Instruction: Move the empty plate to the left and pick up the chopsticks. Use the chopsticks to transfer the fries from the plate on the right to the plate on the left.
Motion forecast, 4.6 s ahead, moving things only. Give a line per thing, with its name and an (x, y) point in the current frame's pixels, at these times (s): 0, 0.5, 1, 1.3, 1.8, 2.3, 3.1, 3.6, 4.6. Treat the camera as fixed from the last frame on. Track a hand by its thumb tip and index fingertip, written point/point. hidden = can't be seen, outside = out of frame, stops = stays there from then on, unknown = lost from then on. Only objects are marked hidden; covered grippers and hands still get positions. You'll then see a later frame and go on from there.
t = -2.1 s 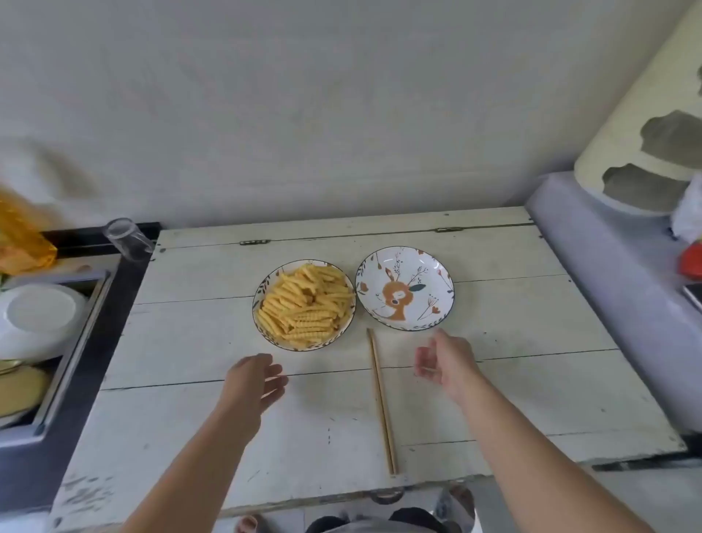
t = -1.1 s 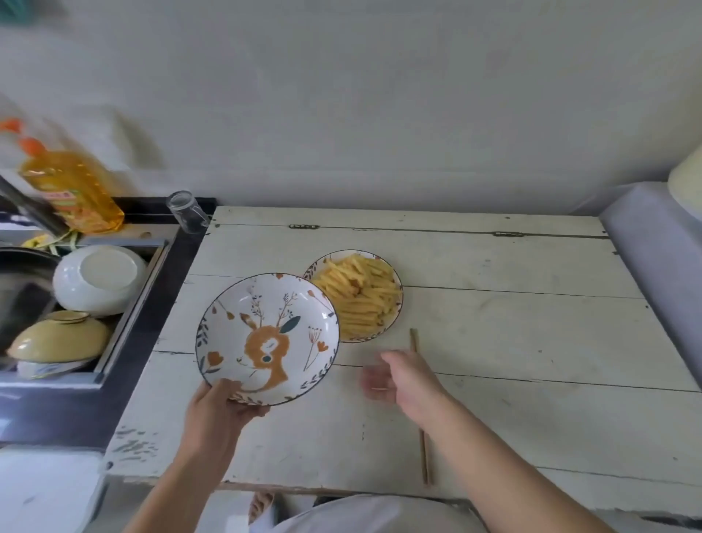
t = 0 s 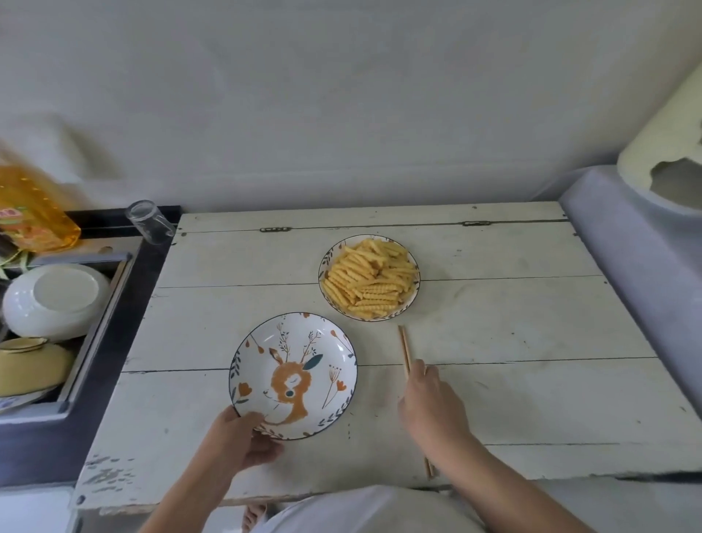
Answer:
pair of wooden chopsticks: (416, 400) (431, 406) (449, 330) (387, 251) (428, 307) (441, 299) (441, 293) (415, 318) (366, 335)
long crinkle-cut fry: hidden hidden hidden hidden hidden hidden (371, 286) (331, 308) (319, 338)
left hand: (257, 422)/(268, 418) (271, 426)/(280, 434) (227, 373)/(233, 378) (247, 304)/(257, 293) (269, 324)/(288, 310) (261, 333)/(285, 311) (258, 308)/(275, 300) (257, 309)/(275, 303) (263, 314)/(280, 311)
right hand: (411, 388)/(415, 370) (436, 409)/(434, 398) (442, 325)/(437, 311) (381, 263)/(372, 247) (435, 276)/(405, 279) (448, 269)/(425, 285) (447, 264)/(429, 278) (432, 285)/(402, 300) (362, 308)/(360, 317)

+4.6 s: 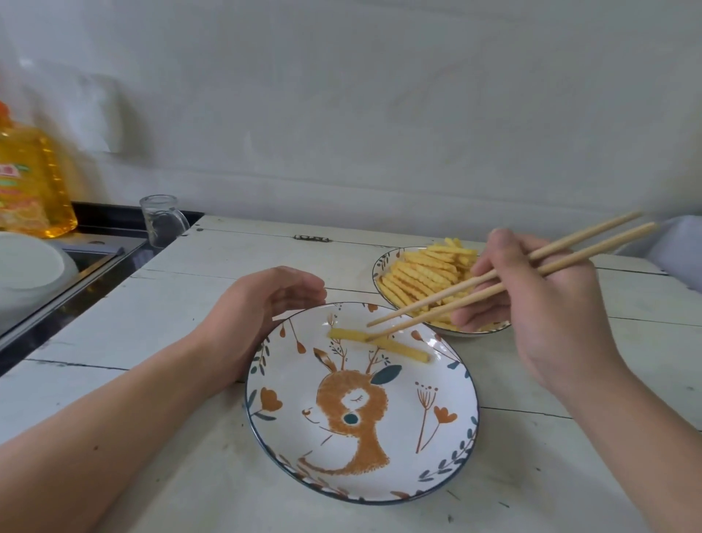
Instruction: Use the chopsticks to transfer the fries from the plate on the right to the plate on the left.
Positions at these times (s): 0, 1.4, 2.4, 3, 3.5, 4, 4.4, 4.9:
pair of wooden chopsticks: (511, 276) (577, 243) (598, 247) (603, 243) (616, 234) (519, 285) (490, 285) (541, 260)
crinkle-cut fry: hidden (404, 310) (380, 339) stops
crinkle-cut fry: hidden hidden hidden (473, 289) (438, 292) (364, 354) (364, 343) (369, 345)
right hand: (500, 231)/(479, 271) (591, 183)/(546, 238) (585, 197)/(560, 250) (603, 194)/(567, 241) (652, 166)/(583, 232) (489, 242)/(477, 283) (486, 235)/(469, 281) (532, 217)/(506, 259)

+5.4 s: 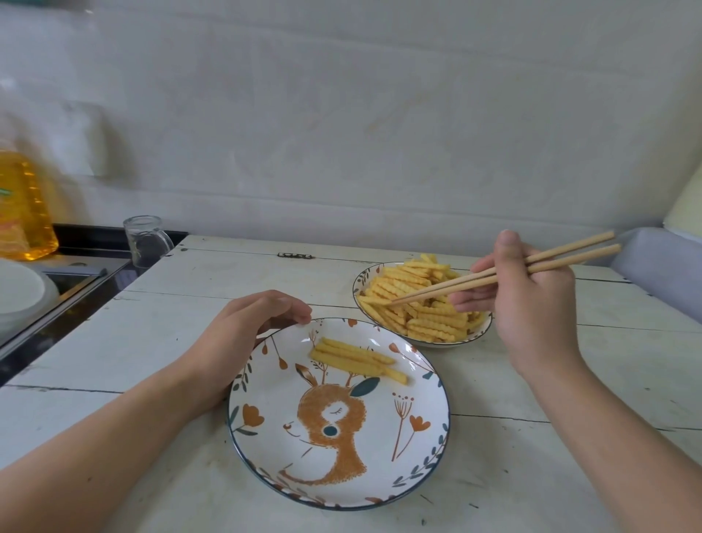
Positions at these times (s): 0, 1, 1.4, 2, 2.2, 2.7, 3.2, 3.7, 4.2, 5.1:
pair of wooden chopsticks: (505, 273) (481, 286) (518, 266) (481, 283) (484, 281) (472, 299) (446, 313) (536, 259) (526, 273) (526, 273)
crinkle-cut fry: (389, 303) (361, 338) (356, 345) stops
crinkle-cut fry: hidden hidden hidden (377, 313) (377, 314) (352, 367) (332, 373) stops
right hand: (506, 230)/(477, 271) (478, 243)/(450, 286) (512, 225)/(484, 261) (491, 241)/(462, 280) (498, 239)/(464, 279) (469, 247)/(440, 301) (428, 273)/(420, 312) (526, 219)/(498, 252) (511, 235)/(493, 267) (532, 232)/(503, 269)

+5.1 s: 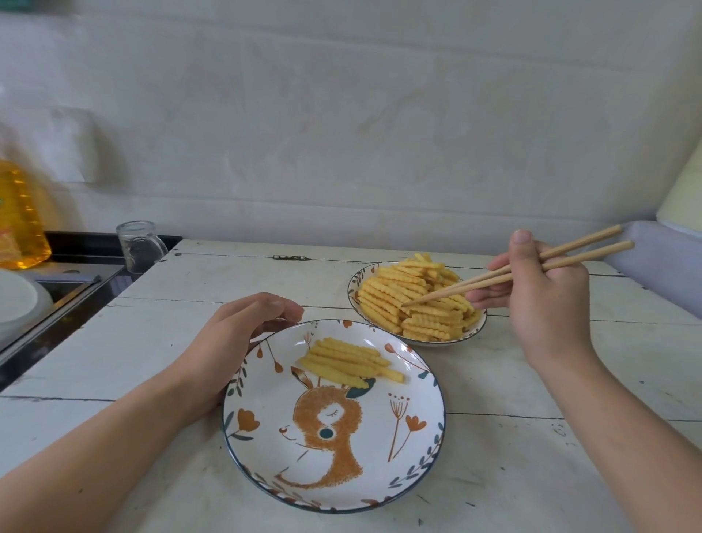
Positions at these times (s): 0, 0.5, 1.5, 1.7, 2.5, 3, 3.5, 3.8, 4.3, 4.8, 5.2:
pair of wooden chopsticks: (518, 270) (546, 262) (516, 266) (474, 281) (482, 281) (519, 262) (428, 313) (475, 286) (530, 258) (544, 256) (501, 288)
crinkle-cut fry: hidden hidden (381, 304) (360, 331) (353, 339) stops
crinkle-cut fry: hidden hidden hidden hidden (393, 299) (385, 291) (313, 385) (318, 382) stops
crinkle-cut fry: hidden (424, 324) (424, 324) (424, 324) (424, 324) (424, 324) (426, 323) (427, 322) (430, 321) (439, 321) (403, 398)
right hand: (523, 230)/(495, 267) (545, 217)/(514, 257) (530, 219)/(490, 263) (480, 235)/(450, 280) (466, 247)/(448, 272) (534, 217)/(494, 259) (427, 264)/(404, 310) (457, 244)/(439, 283) (522, 211)/(504, 262) (541, 202)/(508, 264) (499, 216)/(480, 290)

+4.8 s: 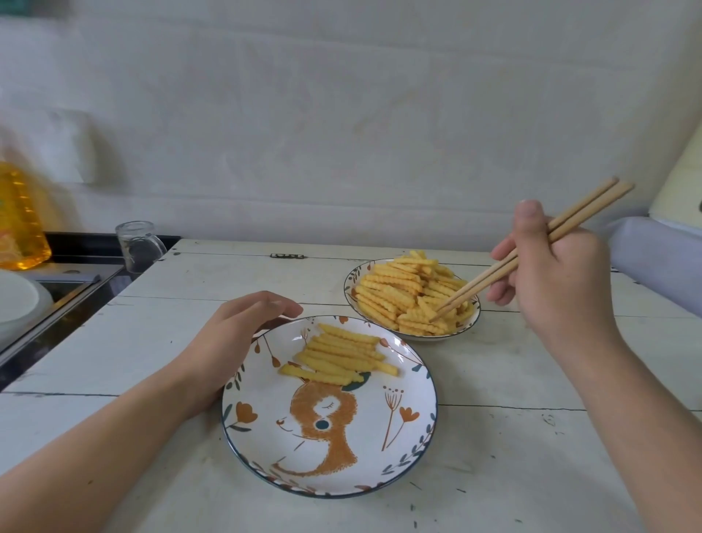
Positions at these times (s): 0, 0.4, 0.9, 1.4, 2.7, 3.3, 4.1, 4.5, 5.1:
pair of wooden chopsticks: (531, 251) (489, 282) (544, 238) (517, 259) (475, 281) (531, 255) (481, 289) (482, 280) (555, 232)
crinkle-cut fry: (432, 315) (396, 390) (385, 395) stops
crinkle-cut fry: hidden hidden hidden (429, 320) (392, 387) stops
crinkle-cut fry: hidden hidden hidden hidden hidden (433, 314) (375, 405) (379, 404) (381, 401)
right hand: (528, 198)/(498, 259) (487, 212)/(469, 284) (526, 194)/(505, 246) (502, 217)/(489, 266) (449, 237)/(459, 290) (512, 216)/(499, 257) (487, 217)/(464, 290) (453, 231)/(462, 289) (551, 190)/(519, 230)

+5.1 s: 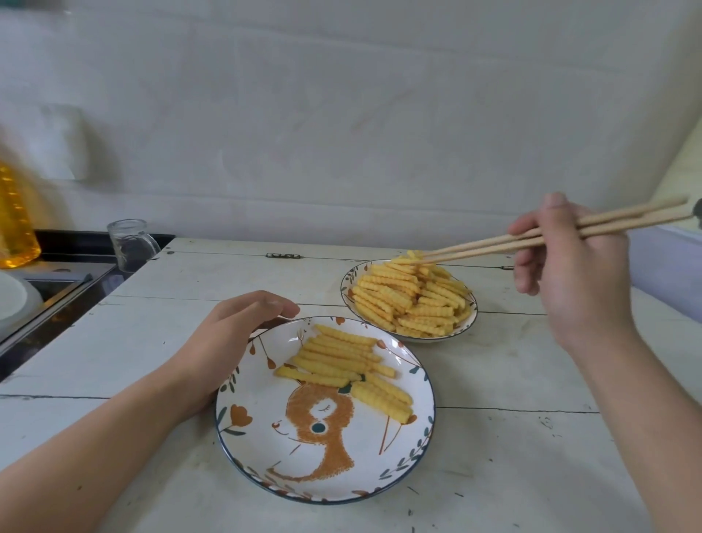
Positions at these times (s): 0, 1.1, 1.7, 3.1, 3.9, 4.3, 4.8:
pair of wooden chopsticks: (554, 234) (429, 309) (422, 315) (471, 279) (489, 262) (487, 274) (437, 306)
crinkle-cut fry: hidden hidden hidden (345, 343) (297, 393) (297, 393) hidden
crinkle-cut fry: hidden hidden hidden hidden hidden (392, 297) (292, 393)
left hand: (272, 301)/(299, 316) (258, 291)/(282, 302) (264, 294)/(289, 307) stops
right hand: (550, 192)/(518, 232) (441, 252)/(404, 317) (406, 278)/(397, 324) (496, 217)/(462, 274) (481, 221)/(457, 264) (472, 237)/(458, 273) (445, 252)/(414, 315)

